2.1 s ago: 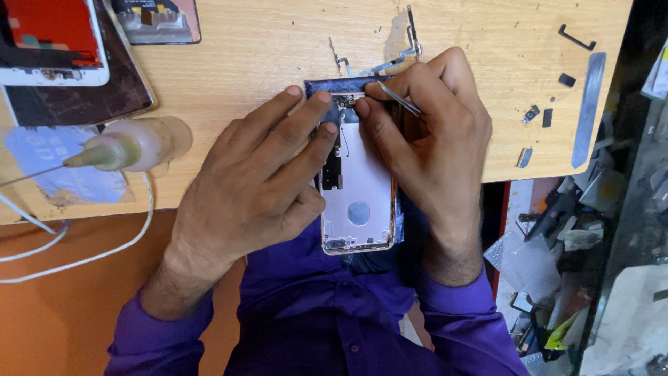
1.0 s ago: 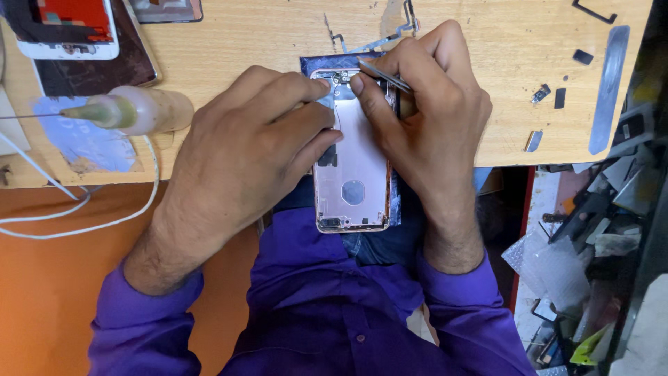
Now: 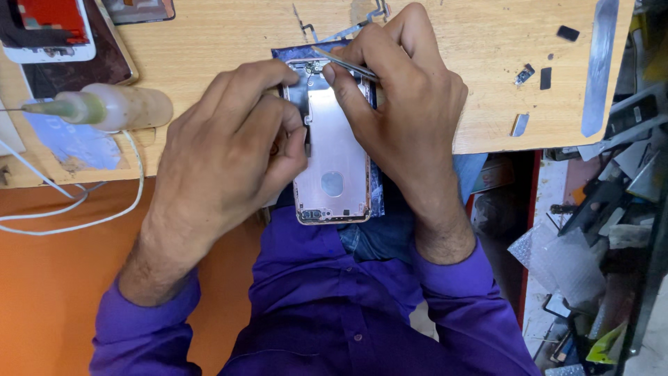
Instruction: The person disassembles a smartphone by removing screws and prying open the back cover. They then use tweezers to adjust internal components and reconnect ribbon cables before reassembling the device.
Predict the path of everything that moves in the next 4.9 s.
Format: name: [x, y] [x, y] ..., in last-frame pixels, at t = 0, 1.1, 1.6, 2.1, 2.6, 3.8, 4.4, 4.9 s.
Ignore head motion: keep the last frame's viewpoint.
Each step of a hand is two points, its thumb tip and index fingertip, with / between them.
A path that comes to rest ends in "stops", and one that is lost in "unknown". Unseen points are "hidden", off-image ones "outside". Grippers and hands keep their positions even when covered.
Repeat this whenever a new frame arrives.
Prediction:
rose-gold phone back housing: [330, 143] [331, 140] [330, 139] [331, 140] [329, 147] [320, 134] [325, 131] [336, 120]
metal tweezers: [348, 65] [350, 66] [346, 65] [343, 67] [351, 70] outside outside outside
left hand: [297, 135]/[279, 126] [313, 199]/[297, 133] [313, 198]/[299, 131] [314, 199]/[300, 135] [286, 129]/[275, 85] [300, 94]/[280, 43] [305, 88]/[286, 33] [312, 69]/[292, 15]
right hand: [326, 66]/[353, 67] [335, 68]/[354, 64] [335, 67]/[349, 65] [330, 60]/[348, 60] [338, 75]/[344, 58] outside outside unknown

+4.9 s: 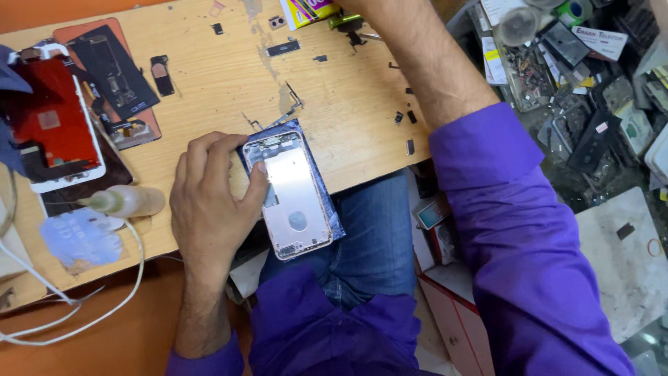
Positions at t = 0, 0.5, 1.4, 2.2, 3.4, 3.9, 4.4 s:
rose-gold phone back housing: [288, 195] [288, 195] [281, 210] stops
silver precision screwdriver: hidden hidden [420, 225] [415, 77] [404, 82] [452, 115] [369, 193]
left hand: [262, 167]/[241, 141] [259, 169]/[239, 143] [309, 286]/[286, 227] [308, 280]/[280, 225] [273, 238]/[248, 213] [271, 225]/[255, 217] [315, 226]/[291, 216]

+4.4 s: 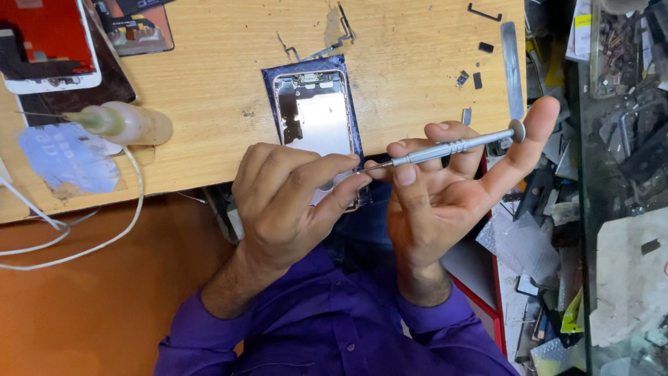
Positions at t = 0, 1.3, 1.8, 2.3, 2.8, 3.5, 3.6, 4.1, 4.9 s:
rose-gold phone back housing: [316, 138] [316, 138] [319, 147] [329, 158] [329, 200] [333, 184] stops
dark blue wrapped pad: [316, 131] [316, 131] [316, 131] [328, 145] [323, 177] [317, 164] stops
silver precision screwdriver: [444, 149] [444, 163] [454, 137] [435, 90] [410, 82] [369, 116] [365, 116] [344, 123] [329, 128]
left hand: [368, 176]/[347, 159] [355, 174]/[349, 160] [298, 224]/[309, 189] [302, 233]/[311, 216] [298, 263]/[290, 241] [312, 235]/[296, 207] stops
right hand: [409, 162]/[550, 121] [393, 166]/[554, 154] [411, 143]/[552, 119] [388, 96]/[531, 66] [368, 102]/[489, 53] [355, 124]/[400, 87] [355, 124]/[393, 87] [346, 131]/[347, 109] [332, 149]/[334, 140]

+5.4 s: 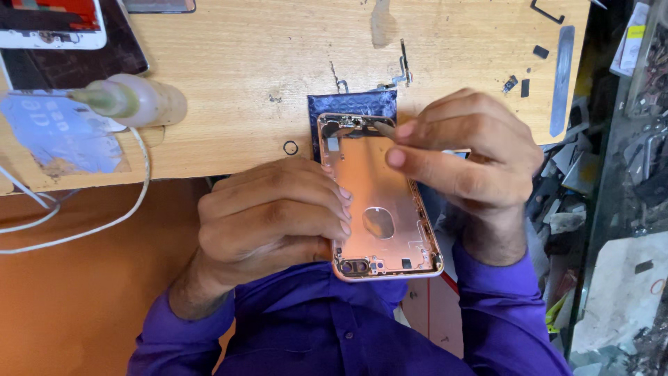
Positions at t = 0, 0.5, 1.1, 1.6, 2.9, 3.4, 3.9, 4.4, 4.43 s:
rose-gold phone back housing: [378, 195] [376, 196] [387, 191] [373, 192] [430, 207] [373, 168] [354, 154] stops
dark blue wrapped pad: [360, 173] [360, 173] [366, 173] [358, 180] [419, 197] [360, 158] [345, 149] stops
silver precision screwdriver: [386, 131] [422, 120] [433, 197] [425, 204] [479, 219] [425, 183] [431, 180] [487, 212] [500, 213]
left hand: [354, 253]/[339, 220] [354, 255]/[340, 228] [362, 262]/[379, 251] [344, 129]/[352, 111] unknown
right hand: [380, 155]/[384, 150] [506, 153]/[532, 135] [414, 206]/[411, 205] [403, 203]/[408, 213] [457, 217]/[462, 223] [401, 180]/[403, 188] [413, 182]/[421, 174] [475, 207]/[545, 205] [487, 206]/[565, 207]

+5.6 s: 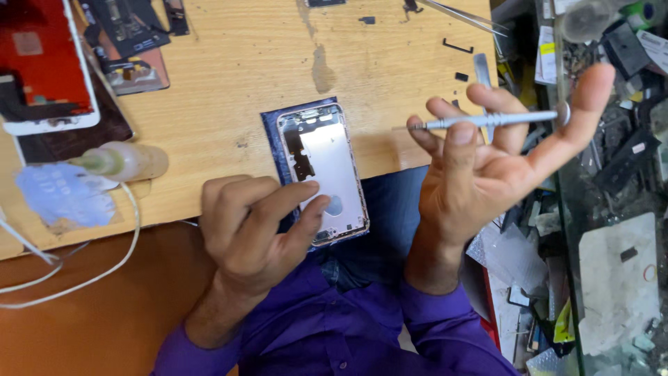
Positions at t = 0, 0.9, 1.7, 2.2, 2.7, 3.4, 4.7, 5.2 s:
rose-gold phone back housing: [323, 173] [312, 173] [312, 173] [312, 173] [312, 173] [317, 176] [308, 206] [307, 206]
dark blue wrapped pad: [312, 170] [312, 170] [312, 170] [312, 170] [312, 170] [312, 170] [302, 213] [302, 211]
silver precision screwdriver: [486, 120] [442, 174] [437, 177] [436, 179] [437, 180] [406, 134] [324, 136] [317, 159]
left hand: [324, 198]/[306, 190] [356, 197]/[342, 187] [360, 204]/[341, 191] [359, 205]/[341, 191] [362, 207]/[346, 190] [305, 243]/[311, 217] [289, 250]/[292, 241] [291, 245]/[291, 238]
right hand: [460, 121]/[589, 111] [416, 184]/[542, 160] [422, 182]/[533, 150] [417, 187]/[532, 157] [419, 186]/[532, 155] [391, 143]/[488, 108] [327, 141]/[321, 117] [310, 177]/[298, 171]

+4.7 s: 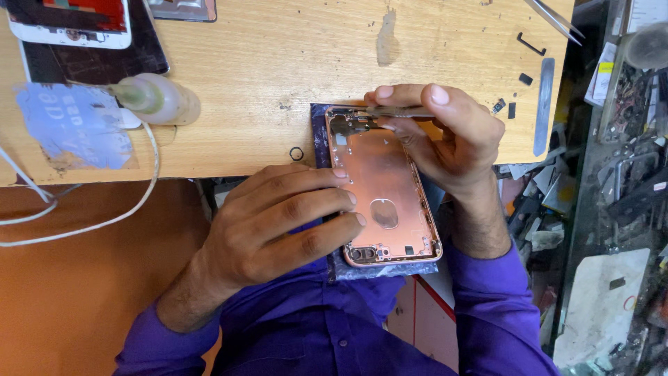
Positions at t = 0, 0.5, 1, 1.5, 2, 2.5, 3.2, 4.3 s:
rose-gold phone back housing: [382, 186] [380, 185] [378, 187] [379, 186] [360, 173] [366, 170] [373, 176] [379, 122]
dark blue wrapped pad: [371, 192] [369, 191] [367, 191] [369, 191] [352, 170] [359, 165] [364, 173] [374, 112]
silver precision screwdriver: [402, 112] [395, 136] [448, 141] [507, 146] [571, 152] [420, 137] [420, 134] [463, 209]
left hand: [342, 231]/[353, 221] [344, 226]/[352, 218] [342, 228]/[349, 219] [341, 226]/[350, 218] [324, 225]/[343, 214] [307, 234]/[335, 213] [375, 194]/[354, 127] [358, 167]/[381, 83]
right hand: [389, 119]/[428, 86] [377, 155]/[373, 146] [371, 140]/[362, 137] [368, 152]/[355, 140] [463, 142]/[454, 132] [385, 149]/[374, 118] [389, 157]/[381, 121] [464, 214]/[499, 203]

